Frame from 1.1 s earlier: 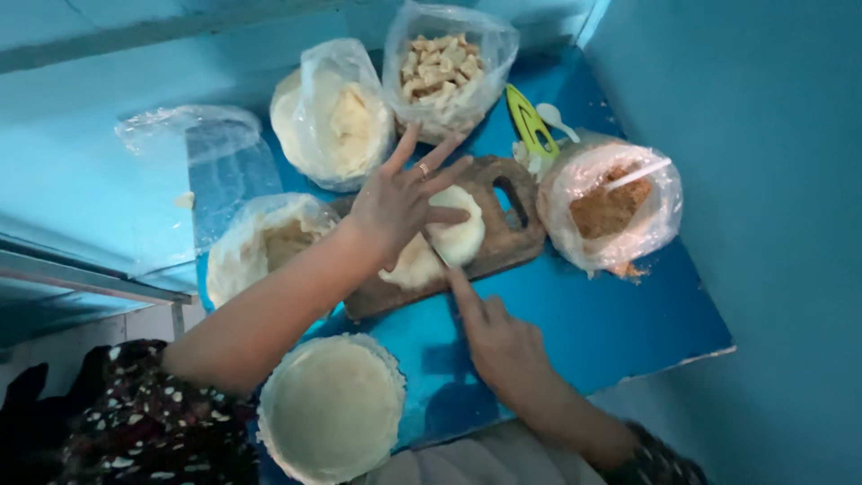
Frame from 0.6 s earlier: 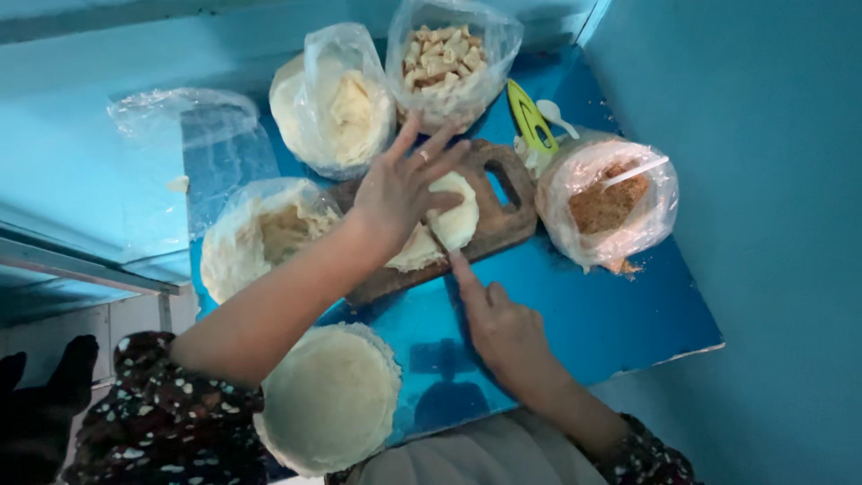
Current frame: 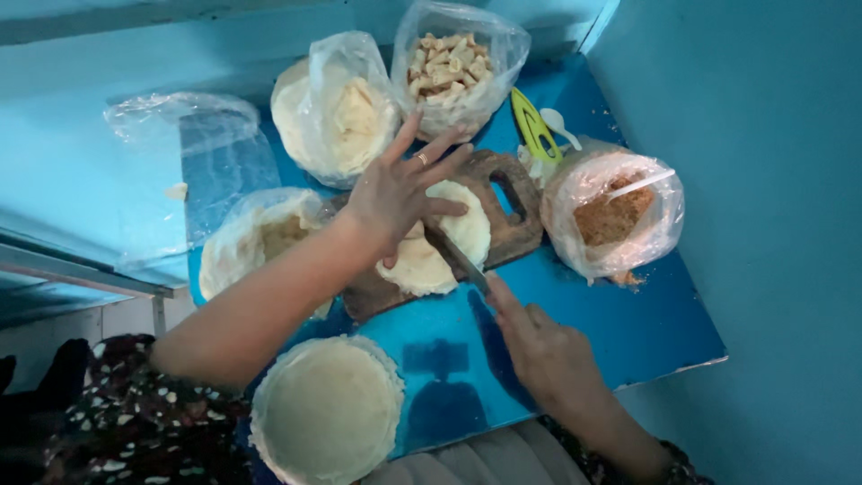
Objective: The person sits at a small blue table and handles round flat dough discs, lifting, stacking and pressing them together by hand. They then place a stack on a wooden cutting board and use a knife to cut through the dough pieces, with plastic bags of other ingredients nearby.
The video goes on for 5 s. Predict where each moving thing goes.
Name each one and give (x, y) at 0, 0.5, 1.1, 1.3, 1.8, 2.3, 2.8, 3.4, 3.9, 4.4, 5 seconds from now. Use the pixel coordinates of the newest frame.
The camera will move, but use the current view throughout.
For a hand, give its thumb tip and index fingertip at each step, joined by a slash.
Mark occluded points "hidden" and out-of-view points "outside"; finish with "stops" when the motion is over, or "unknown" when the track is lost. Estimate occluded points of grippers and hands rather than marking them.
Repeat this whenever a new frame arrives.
kitchen knife with wooden handle: (478, 280) (446, 258) (471, 273) (470, 268) (532, 306) (491, 342) stops
half-round stack of dough sheets: (419, 265) (416, 268) (416, 258) (416, 256) (414, 254) (407, 256) (400, 239) (399, 231) (417, 205) (416, 210) (361, 170)
half-round stack of dough sheets: (466, 225) (469, 221) (468, 223) (468, 223) (463, 217) (460, 216) (434, 215) (433, 251) stops
left hand: (383, 262)/(463, 212) (378, 266)/(462, 210) (379, 253)/(458, 200) (378, 255)/(461, 201) (376, 252)/(455, 193) (372, 257)/(448, 195) (388, 187)/(384, 169) (372, 192)/(367, 181) (401, 182)/(392, 125) (385, 193)/(452, 179) (371, 177)/(386, 149)
right hand: (500, 323)/(492, 278) (484, 310)/(461, 263) (507, 330)/(488, 284) (506, 324)/(489, 279) (577, 359)/(565, 307) (541, 341)/(509, 324) (492, 251)/(464, 227) (442, 292)/(416, 260) (443, 184)/(432, 175) (423, 176)/(409, 168) (431, 225)/(396, 154)

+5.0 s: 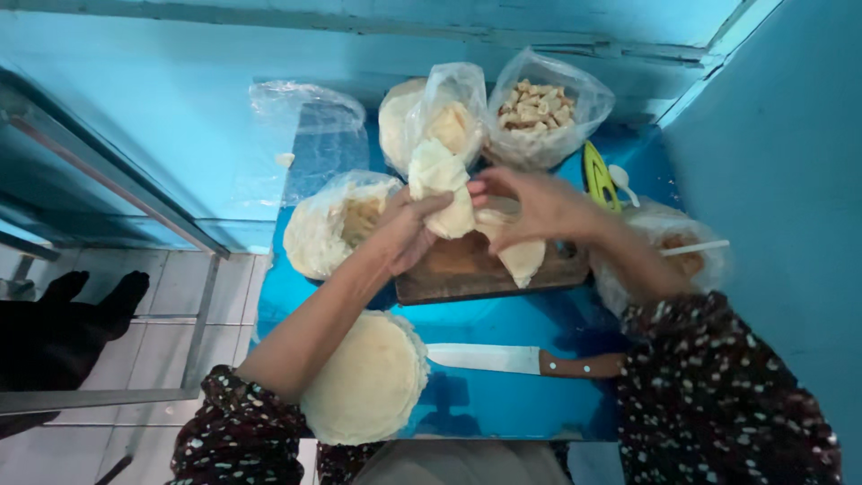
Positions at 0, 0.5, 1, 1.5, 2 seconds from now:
kitchen knife with wooden handle: (527, 360) (527, 360) (527, 360) (574, 357) (516, 287)
half-round stack of dough sheets: (440, 187) (430, 175) (425, 197) stops
left hand: (450, 194)/(468, 174) (429, 169)/(444, 150) (435, 199)/(440, 176) (437, 211)/(445, 189) (446, 213)/(445, 187)
right hand: (492, 250)/(477, 180) (483, 221)/(482, 207) (529, 305)/(539, 254) (634, 382)/(605, 364) (537, 336)/(541, 296)

